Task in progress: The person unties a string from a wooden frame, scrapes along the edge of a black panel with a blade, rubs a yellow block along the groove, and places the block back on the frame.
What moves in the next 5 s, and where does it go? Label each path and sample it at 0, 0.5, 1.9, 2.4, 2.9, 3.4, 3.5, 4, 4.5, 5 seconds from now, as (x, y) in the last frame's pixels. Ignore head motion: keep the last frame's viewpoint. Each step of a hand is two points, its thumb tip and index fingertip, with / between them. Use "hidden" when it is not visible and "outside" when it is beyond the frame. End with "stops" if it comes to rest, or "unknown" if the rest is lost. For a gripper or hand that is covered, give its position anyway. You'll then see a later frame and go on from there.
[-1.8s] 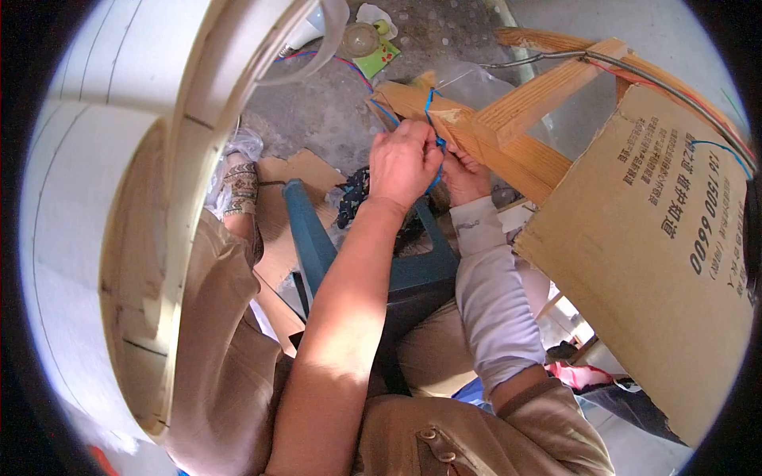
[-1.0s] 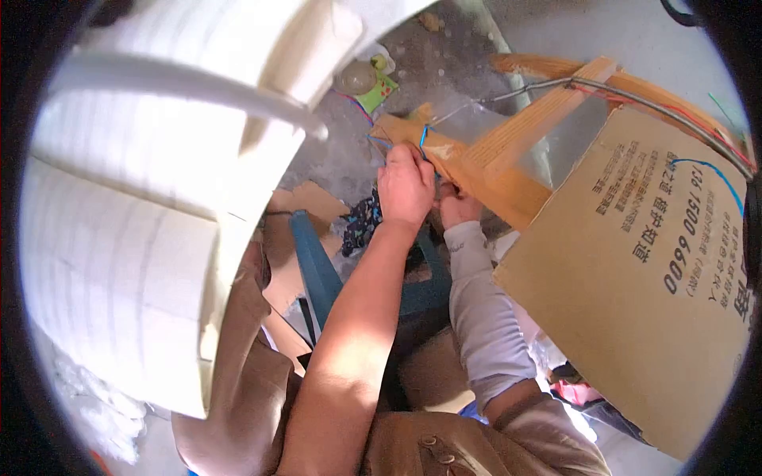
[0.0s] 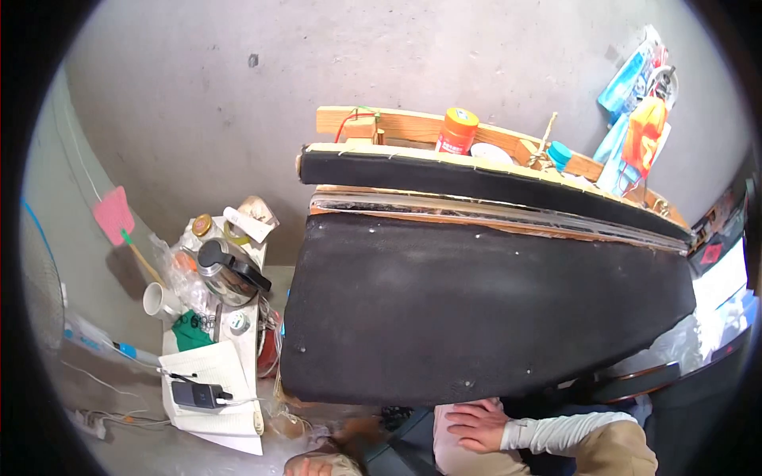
black-framed eyeglasses: hidden hidden hidden hidden (693, 302) (710, 294) (718, 302) hidden hidden hidden
left hand: (338, 475)/(326, 463) (329, 456)/(319, 452) (527, 472)/(510, 469) unknown
right hand: (460, 442)/(450, 429) (468, 442)/(458, 436) (655, 339)/(658, 333) (643, 321)/(645, 314) (651, 309)/(647, 301) (713, 280)/(706, 288) (717, 287)/(716, 292) unknown

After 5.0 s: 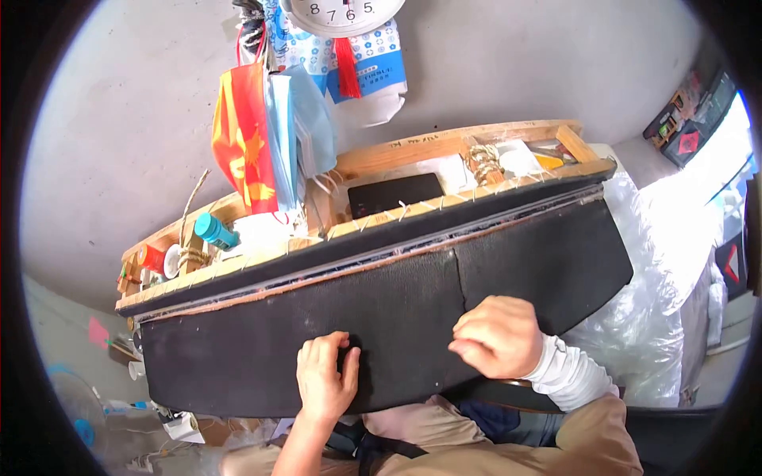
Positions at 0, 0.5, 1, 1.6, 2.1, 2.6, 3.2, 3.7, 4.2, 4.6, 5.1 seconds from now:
metal blade with taped handle: hidden hidden hidden hidden hidden hidden hidden hidden (600, 201) (583, 199) (582, 198)
left hand: (354, 351)/(347, 337) (359, 347)/(350, 333) (360, 347)/(351, 333) (357, 349)/(348, 334) (359, 353)/(349, 335) (389, 354)/(360, 317) (385, 353)/(357, 317) (379, 357)/(353, 327) (372, 355)/(349, 329) stops
right hand: (456, 345)/(467, 337) (541, 185)/(549, 188) (549, 145)/(545, 144) (557, 156)/(554, 149) (447, 205)/(449, 188) (550, 135)/(551, 135) (540, 156)/(535, 156) (579, 154)/(572, 142) (604, 202)/(600, 207) (594, 190)/(593, 199) (586, 193)/(586, 204)

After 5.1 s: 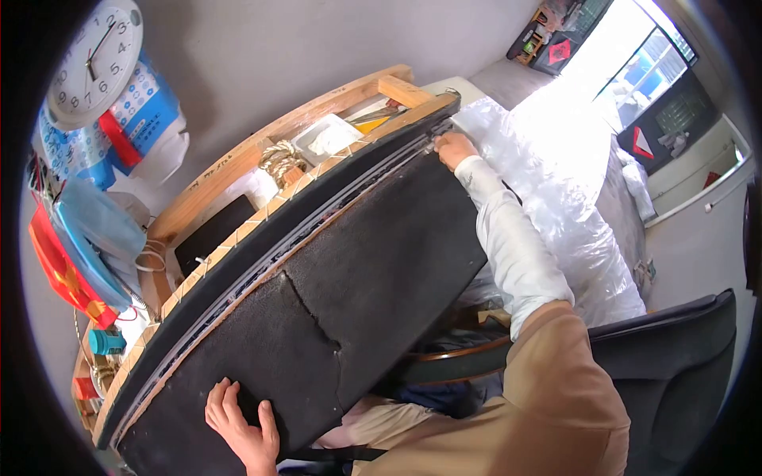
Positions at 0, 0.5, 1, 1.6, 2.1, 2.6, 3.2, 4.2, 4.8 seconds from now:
metal blade with taped handle: (432, 144) (366, 185) (261, 273) (200, 331) (158, 376) (155, 397) (136, 423) (122, 441) (119, 448)
left hand: (261, 403)/(232, 388) (264, 421)/(240, 404) (182, 466)/(176, 467) (187, 471)/(179, 472) (188, 471)/(179, 472) (186, 473)/(180, 475) (183, 475)/outside outside outside
right hand: (434, 137)/(440, 148) (365, 184)/(373, 203) (258, 273)/(276, 289) (195, 333)/(218, 342) (154, 379)/(174, 381) (151, 395)/(161, 402) (130, 423)/(139, 427) (124, 442)/(134, 447) (119, 450)/(127, 453)

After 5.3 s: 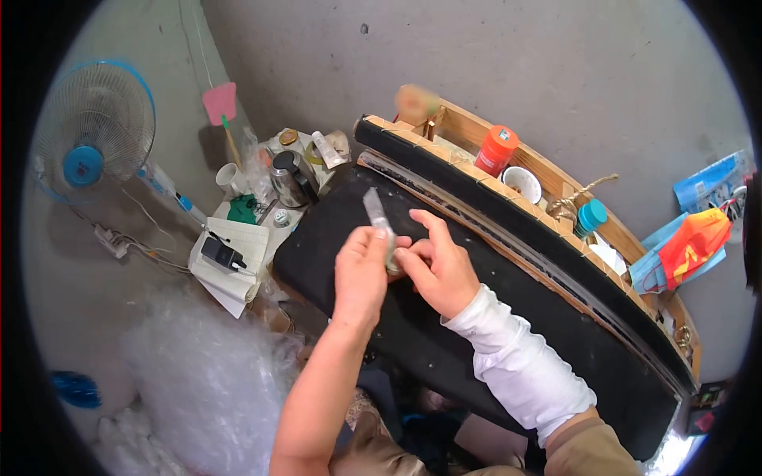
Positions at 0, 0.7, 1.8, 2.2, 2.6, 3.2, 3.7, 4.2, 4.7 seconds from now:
metal blade with taped handle: (381, 224) (360, 154) (372, 161) (374, 162) (375, 164) (367, 158) (389, 178) (374, 163) (367, 156)
left hand: (380, 227)/(392, 235) (357, 152)/(353, 171) (369, 160)/(361, 169) (369, 162)/(363, 172) (372, 164)/(365, 172) (368, 162)/(359, 170) (382, 178)/(375, 187) (371, 162)/(364, 171) (367, 157)/(360, 167)
right hand: (407, 252)/(412, 221) (459, 275)/(458, 245) stops

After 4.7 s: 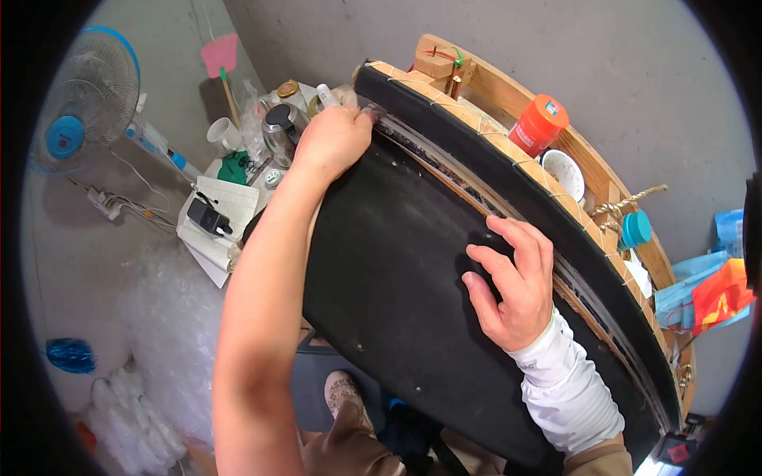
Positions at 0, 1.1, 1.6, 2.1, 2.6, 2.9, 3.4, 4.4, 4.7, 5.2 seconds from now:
metal blade with taped handle: (370, 114) (382, 124) (388, 129) (394, 135) (412, 150) (417, 157) (470, 246) (470, 235) (438, 170) (412, 153)
left hand: (369, 115)/(361, 127) (375, 125)/(360, 140) (379, 131)/(369, 144) (388, 136)/(376, 150) (403, 151)/(384, 165) (407, 159)/(387, 177) (459, 275)/(453, 274) (363, 104)/(366, 101) (361, 111)/(365, 105) (374, 110)/(365, 107)

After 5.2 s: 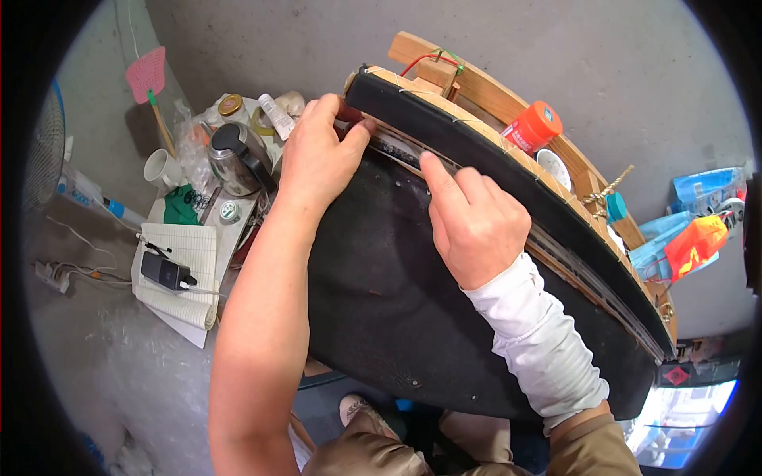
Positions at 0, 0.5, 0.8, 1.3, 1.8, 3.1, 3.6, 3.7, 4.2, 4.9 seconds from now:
metal blade with taped handle: (414, 169) (410, 169) (427, 234) (427, 234) (427, 234) (456, 206) (441, 198) (438, 192) (439, 193) (424, 177)
left hand: (365, 124)/(349, 119) (374, 128)/(349, 131) (372, 129)/(358, 132) (401, 150)/(399, 144) (430, 179)/(429, 173) (430, 182)/(438, 169) (394, 156)/(391, 149) (394, 155)/(394, 148) (395, 153)/(389, 153) (392, 153)/(386, 154)
right hand: (439, 191)/(433, 162) (436, 206)/(432, 180) (478, 233)/(487, 214) (481, 228)/(493, 202) (473, 236)/(488, 207) (468, 205)/(453, 224) (454, 189)/(440, 213) (452, 188)/(438, 219) (451, 188)/(437, 211) (430, 179)/(419, 202)

